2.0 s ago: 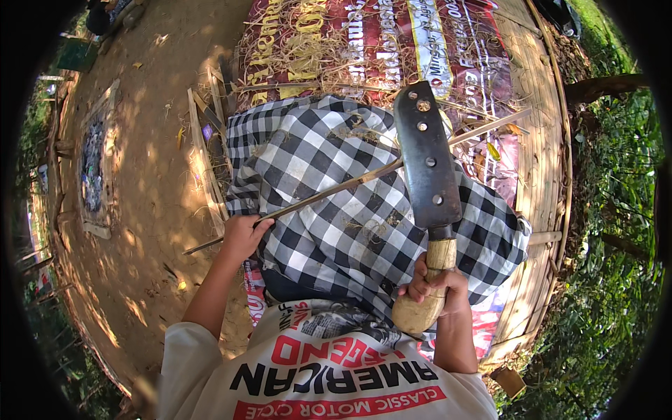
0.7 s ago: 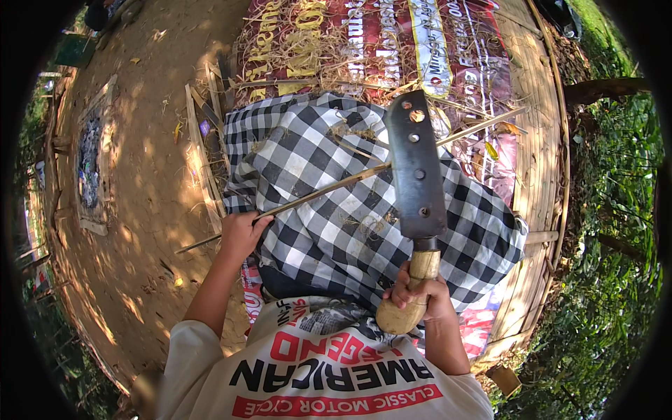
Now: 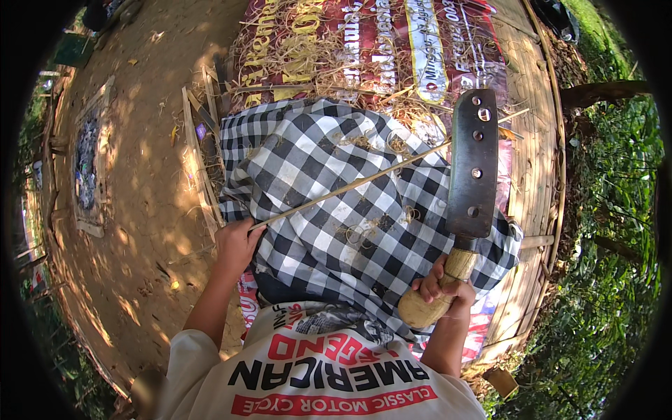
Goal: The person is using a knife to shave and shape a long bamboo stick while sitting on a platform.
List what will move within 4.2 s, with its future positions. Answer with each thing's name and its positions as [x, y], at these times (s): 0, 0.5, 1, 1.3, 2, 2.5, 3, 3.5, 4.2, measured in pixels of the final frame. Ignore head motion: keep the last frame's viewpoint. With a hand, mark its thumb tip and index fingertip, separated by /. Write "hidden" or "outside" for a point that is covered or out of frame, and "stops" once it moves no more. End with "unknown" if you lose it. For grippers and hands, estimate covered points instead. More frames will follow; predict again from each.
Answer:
broad knife with holes and wooden handle: [471, 205] [426, 194] [448, 192] [463, 192] [400, 216] [442, 203] [403, 212] [423, 216] [399, 222]
right hand: [448, 290]/[442, 273] [428, 281]/[419, 265] [425, 283]/[416, 268] [432, 285]/[424, 270] [402, 303]/[391, 288] [428, 297]/[418, 282] [413, 302]/[399, 287] [426, 315]/[408, 302] [411, 308]/[393, 294]

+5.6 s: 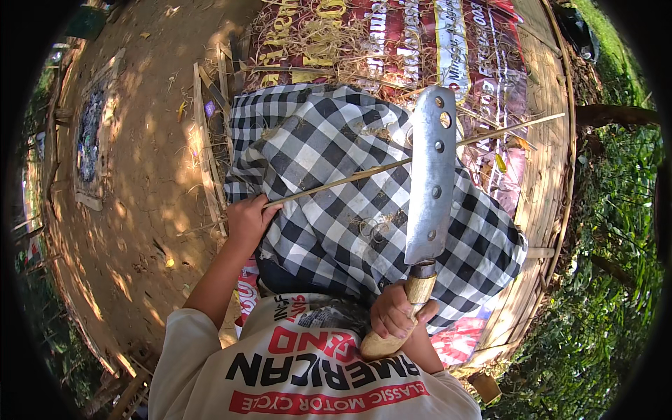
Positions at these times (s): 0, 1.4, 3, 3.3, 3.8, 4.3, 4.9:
broad knife with holes and wooden handle: [428, 220] [393, 222] [373, 181] [405, 182] [509, 159] [432, 153] [467, 146]
long thin bamboo stick: [371, 172] [353, 178] [362, 166] [360, 170] [363, 168] [360, 160] [366, 156]
right hand: [431, 318]/[416, 308] [414, 310]/[396, 296] [427, 226]/[437, 210] [461, 224]/[470, 212] [510, 225]/[522, 225] [475, 205]/[487, 190] [502, 202]/[512, 193]

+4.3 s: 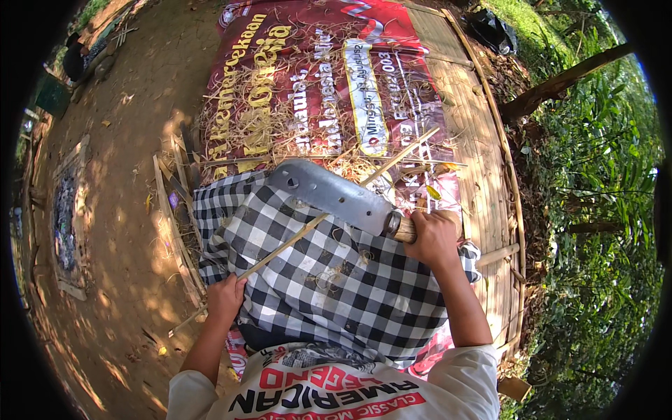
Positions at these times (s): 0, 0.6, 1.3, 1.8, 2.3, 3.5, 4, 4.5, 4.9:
broad knife with holes and wooden handle: [360, 207] [388, 192] [480, 168] [464, 158] [320, 210] [397, 162] [370, 180] [418, 164] [448, 163]
long thin bamboo stick: [307, 228] [311, 224] [310, 197] [308, 204] [298, 222] [295, 224] [295, 224] [301, 223] [306, 219]
left hand: [244, 278]/[235, 286] [241, 276]/[232, 284] [242, 272]/[235, 277] [238, 274]/[233, 283] [242, 270]/[230, 283] [247, 268]/[235, 277] [246, 264]/[234, 272] stops
right hand: [410, 238]/[415, 222] [434, 226]/[440, 216] [484, 217]/[491, 214] [457, 217]/[465, 215] [373, 247]/[378, 233] [436, 207]/[443, 199] [417, 221]/[422, 210] [448, 209]/[454, 207] [466, 210]/[470, 205]

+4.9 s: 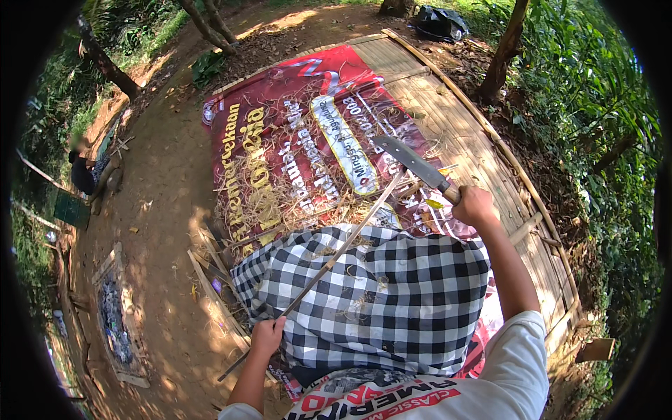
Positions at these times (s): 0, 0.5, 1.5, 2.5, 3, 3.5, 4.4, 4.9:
broad knife with holes and wooden handle: [425, 172] [418, 170] [381, 250] [406, 246] [389, 255] [394, 246] [386, 263] [356, 299]
long thin bamboo stick: [324, 269] [315, 260] [332, 289] stops
left hand: [283, 318]/[276, 330] [280, 321]/[276, 333] [281, 337]/[274, 346] stops
right hand: [459, 206]/[462, 199] [442, 215]/[451, 207] [410, 305]/[399, 295] [421, 307]/[413, 298] [421, 311]/[411, 302] [417, 307]/[407, 297] [407, 322]/[398, 313] [397, 348]/[384, 341]

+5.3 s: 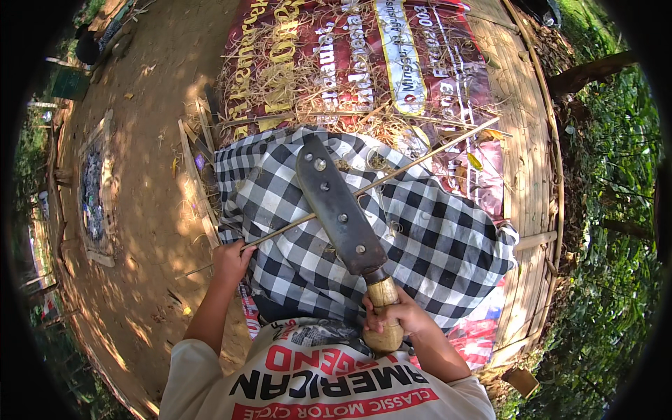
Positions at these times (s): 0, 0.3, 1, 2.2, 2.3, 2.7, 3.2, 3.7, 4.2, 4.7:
broad knife with holes and wooden handle: [356, 240] [427, 181] [378, 186] [440, 152] [475, 136] [427, 149] [538, 159] [402, 148] [361, 189] [389, 167]
long thin bamboo stick: [338, 204] [341, 192] [335, 194] [329, 195] [325, 200] [324, 199] [331, 171] [308, 173] [313, 201] [317, 199]
right hand: [382, 319]/[372, 305] [421, 269]/[420, 256] [418, 252]/[424, 238] [478, 205]/[487, 199] [492, 194]/[502, 188] [473, 199]/[479, 188] [520, 216]/[523, 218] [433, 219]/[445, 205] [405, 234]/[415, 221] [429, 213]/[439, 201]

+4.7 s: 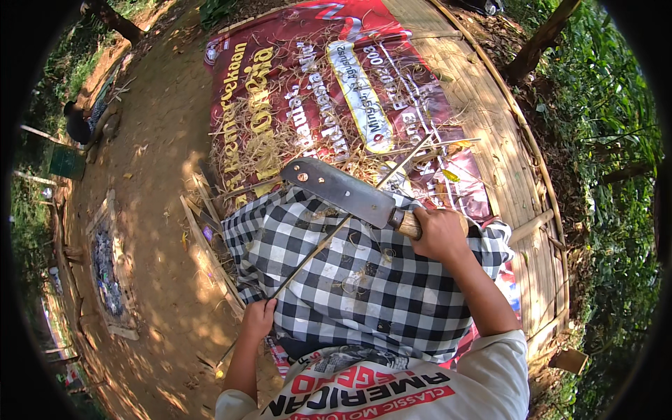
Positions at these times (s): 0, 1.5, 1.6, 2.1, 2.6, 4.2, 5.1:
broad knife with holes and wooden handle: [371, 204] [385, 193] [376, 209] [417, 166] [383, 199] [378, 183] [398, 186]
long thin bamboo stick: [320, 247] [324, 244] [324, 246] [329, 248] [327, 245] [331, 225] [332, 235]
right hand: [416, 234]/[422, 221] [439, 233]/[444, 222] [426, 240]/[430, 229] [462, 210]/[471, 202] [438, 222]/[442, 211] [418, 254]/[419, 240] [405, 265]/[403, 253]

